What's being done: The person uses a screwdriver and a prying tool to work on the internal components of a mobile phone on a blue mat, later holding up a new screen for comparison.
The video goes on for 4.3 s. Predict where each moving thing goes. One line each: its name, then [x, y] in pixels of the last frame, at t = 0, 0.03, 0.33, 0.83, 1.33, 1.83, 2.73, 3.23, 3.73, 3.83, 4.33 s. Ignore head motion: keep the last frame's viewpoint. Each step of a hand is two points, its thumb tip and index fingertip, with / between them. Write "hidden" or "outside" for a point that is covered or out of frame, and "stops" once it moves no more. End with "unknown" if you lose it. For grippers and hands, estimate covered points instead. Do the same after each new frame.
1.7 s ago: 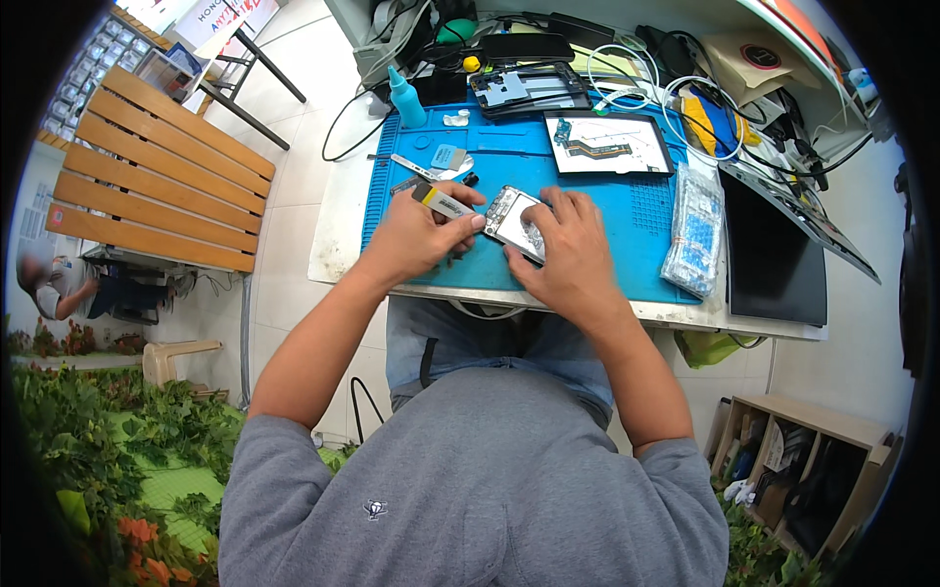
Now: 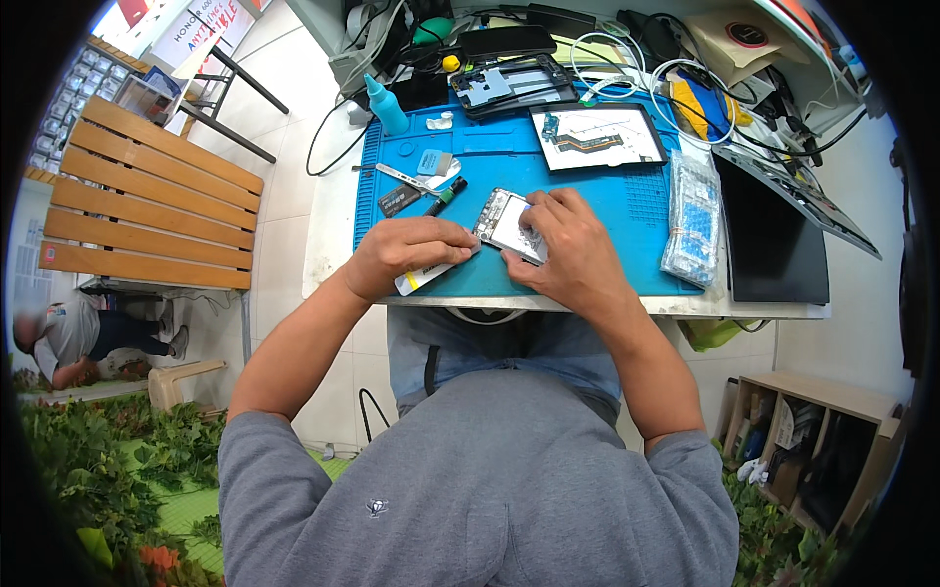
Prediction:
flat prying tool with yellow and white label: [425, 274] [424, 275] [429, 262] [428, 285] [427, 290] [429, 289] [431, 281] [422, 223] [431, 224] [432, 226] [452, 222]
left hand: [455, 263]/[464, 256] [456, 263]/[465, 256] [457, 257]/[466, 252] [456, 265]/[468, 258] [457, 267]/[466, 260] [457, 267]/[468, 261] [457, 262]/[467, 257] [469, 218]/[465, 217] [472, 220]/[469, 223] [474, 221]/[470, 224] [477, 226]/[473, 225]
right hand: [513, 252]/[529, 226] [513, 252]/[529, 226] [516, 253]/[531, 227] [515, 251]/[531, 228] [515, 251]/[531, 229] [507, 251]/[527, 223] [508, 243]/[490, 218] [513, 260]/[538, 208] stops

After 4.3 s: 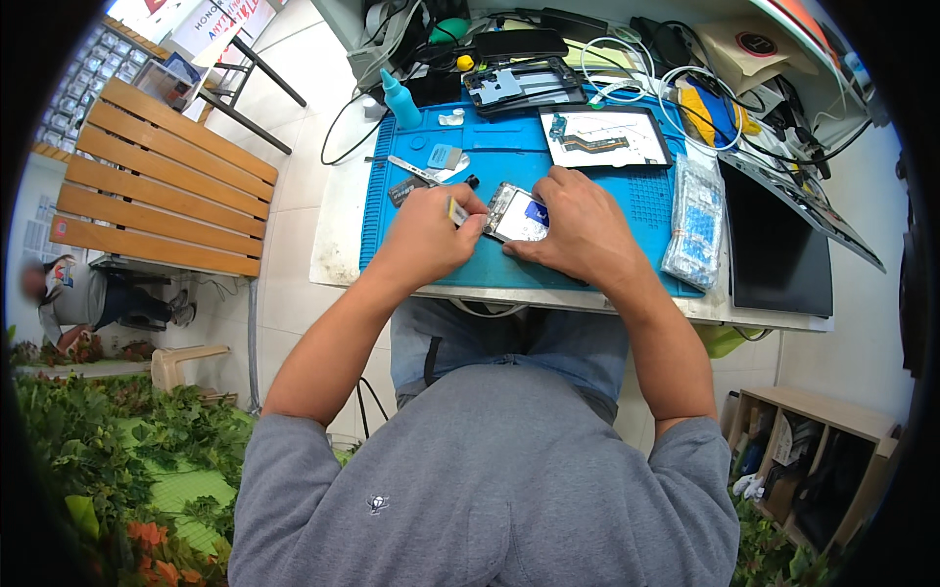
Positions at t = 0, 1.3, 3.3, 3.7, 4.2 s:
opened smartphone: [536, 219] [511, 225] [550, 243] stops
flat prying tool with yellow and white label: [458, 214] [442, 218] [432, 217] [433, 221] [433, 227]
right hand: [518, 247]/[546, 206] [507, 241]/[493, 219] [509, 241]/[495, 225] stops

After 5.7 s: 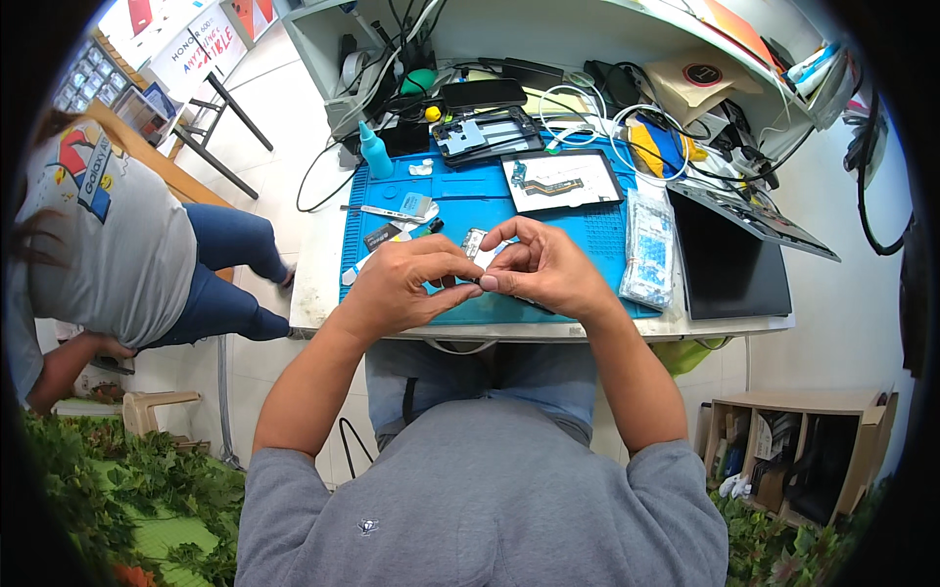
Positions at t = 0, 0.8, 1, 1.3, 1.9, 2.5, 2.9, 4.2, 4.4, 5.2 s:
opened smartphone: [495, 257] [495, 257] [495, 257] [495, 257] [495, 257] [511, 267] [507, 262] [507, 266] [505, 265] [529, 273]
phone motherboard: [548, 286] [548, 286] [548, 286] [548, 286] [548, 286] [552, 279] [549, 264] [544, 266] [542, 266] [502, 246]
left hand: [474, 293]/[478, 276] [474, 286]/[481, 273] [494, 224]/[494, 210] [566, 160]/[567, 154] [570, 145]/[585, 143] [450, 289]/[480, 207] [452, 290]/[462, 254] [483, 290]/[502, 234] [480, 290]/[500, 233] [414, 245]/[404, 228]
right hand: [486, 278]/[483, 248] [490, 275]/[490, 282] [549, 265]/[552, 265] [572, 277]/[576, 279] [550, 290]/[571, 245] [548, 305]/[551, 234] [552, 292]/[542, 219] [556, 287]/[569, 220] [560, 292]/[581, 244] [537, 246]/[527, 237]

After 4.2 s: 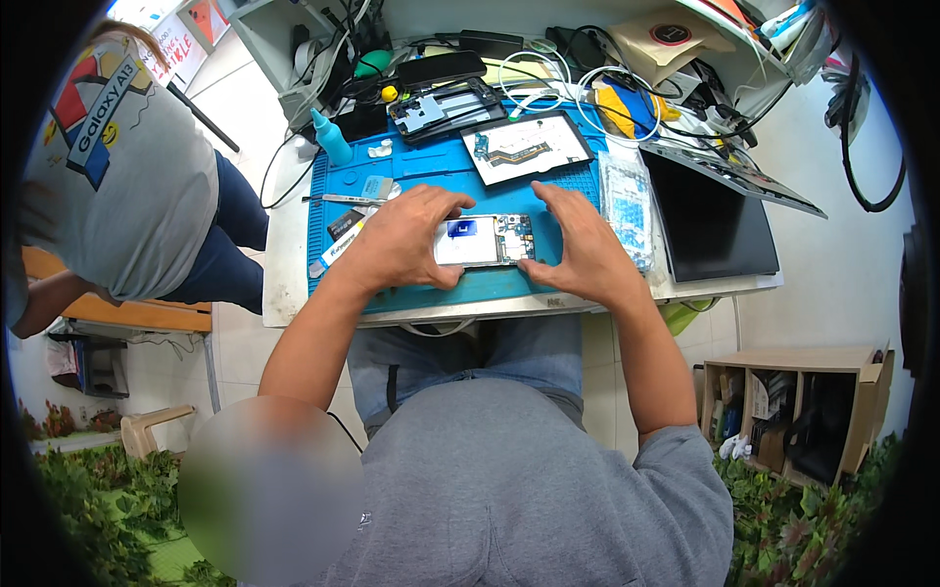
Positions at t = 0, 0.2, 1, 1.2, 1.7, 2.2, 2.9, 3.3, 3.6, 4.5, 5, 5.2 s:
opened smartphone: [473, 241] [471, 240] [497, 246] [484, 248] [482, 244] [491, 239] stops
black and green screwdriver: hidden hidden [390, 219] [391, 225] [371, 199] [393, 196] [412, 214] [436, 228] [433, 225] [427, 218] [425, 213] [425, 211]
phone motherboard: [514, 238] [512, 238] [468, 221] [450, 237] stops
left hand: [453, 268]/[468, 209] [450, 269]/[465, 208] [378, 230]/[367, 213] [380, 248]/[379, 223] [381, 211]/[378, 187] [422, 223]/[373, 154] [434, 239]/[403, 176] [446, 246]/[445, 202] [446, 246]/[444, 201] [446, 241]/[462, 185] [438, 228]/[464, 172] [439, 227]/[464, 175]
right hand: [529, 258]/[537, 188] [534, 263]/[552, 212] [505, 218]/[495, 209] [485, 225]/[477, 215] [491, 277]/[482, 210] [508, 264]/[490, 207] [503, 291]/[530, 302] [505, 287]/[531, 298] [504, 286]/[529, 298] [529, 260]/[511, 197] [501, 282]/[491, 250] [480, 302]/[475, 287]

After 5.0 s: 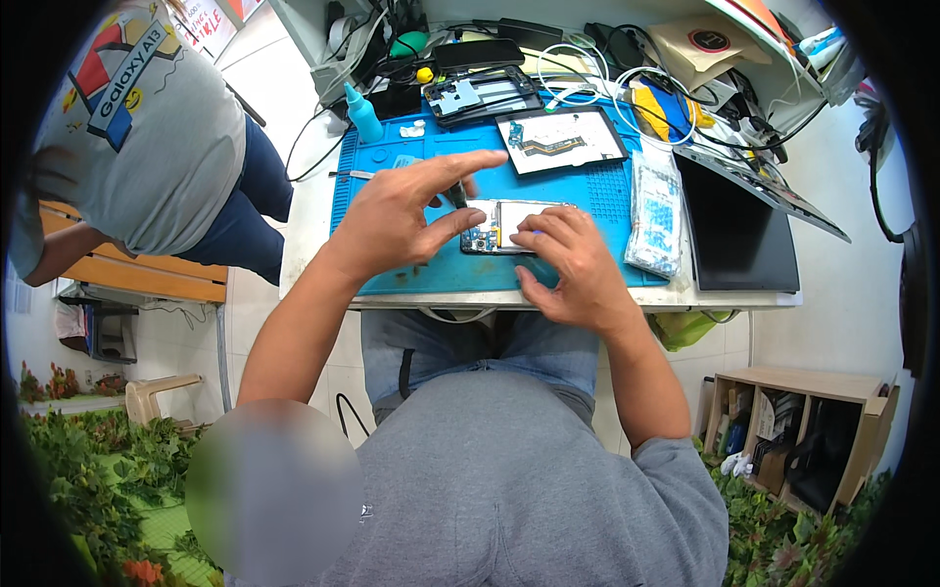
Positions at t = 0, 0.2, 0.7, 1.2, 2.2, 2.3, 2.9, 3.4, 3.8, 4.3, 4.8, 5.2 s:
black and green screwdriver: [455, 195] [454, 194] [444, 197] [441, 199] [354, 187] [352, 187] [388, 173] [347, 153] [412, 150] stops
curved metal tweezers: [366, 175] [366, 175] [366, 175] [366, 175] [366, 175] [366, 175] [366, 175] [366, 175] [366, 175] [391, 178] [389, 175] [416, 195]
left hand: [467, 212]/[499, 157] [468, 211]/[498, 160] [465, 219]/[494, 163] [464, 229]/[485, 154] [400, 184]/[356, 128] [398, 181]/[355, 126] [405, 198]/[399, 141] [353, 176]/[361, 140] [389, 158]/[404, 137] [386, 184]/[389, 174] [396, 171]/[396, 164] [433, 206]/[434, 183]
right hand: [526, 273]/[519, 239] [504, 291]/[500, 275] [481, 328]/[490, 328] [513, 251]/[511, 237] [616, 141]/[612, 132] [616, 141]/[610, 129] [509, 254]/[508, 196] [514, 255]/[514, 203] stops

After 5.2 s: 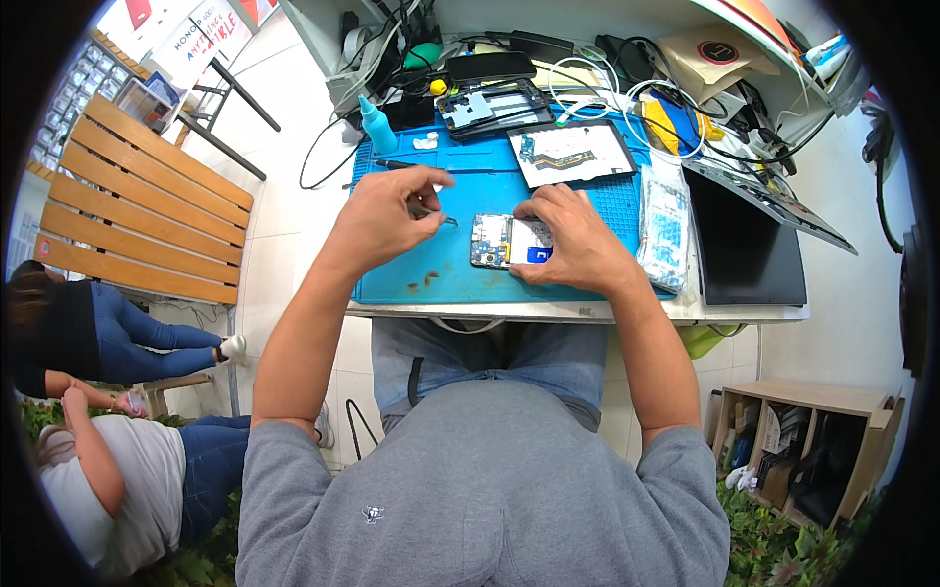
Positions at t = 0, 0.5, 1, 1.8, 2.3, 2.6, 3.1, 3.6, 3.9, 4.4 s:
curved metal tweezers: [427, 210] [456, 190] [464, 198] [475, 177] [429, 205] [431, 206] [436, 209] [436, 209] [436, 209] [456, 221]
phone motherboard: [491, 241] [490, 241] [490, 242] [488, 241] [487, 238] [491, 239] [526, 150] [534, 155] stops
left hand: [444, 218]/[445, 196] [484, 192]/[475, 193] [494, 205]/[479, 201] [503, 187]/[480, 189] [440, 224]/[428, 211] [486, 226]/[489, 206] [515, 138]/[516, 127] [524, 139]/[516, 122] [478, 198]/[480, 192] [462, 214]/[468, 209]
right hand: [519, 271]/[522, 218] [518, 271]/[521, 218] [518, 270]/[521, 218] [502, 242]/[512, 224] [499, 226]/[503, 223] [504, 231]/[505, 224] [564, 270]/[570, 224] [568, 277]/[569, 216] [569, 278]/[572, 208] [570, 274]/[570, 207]

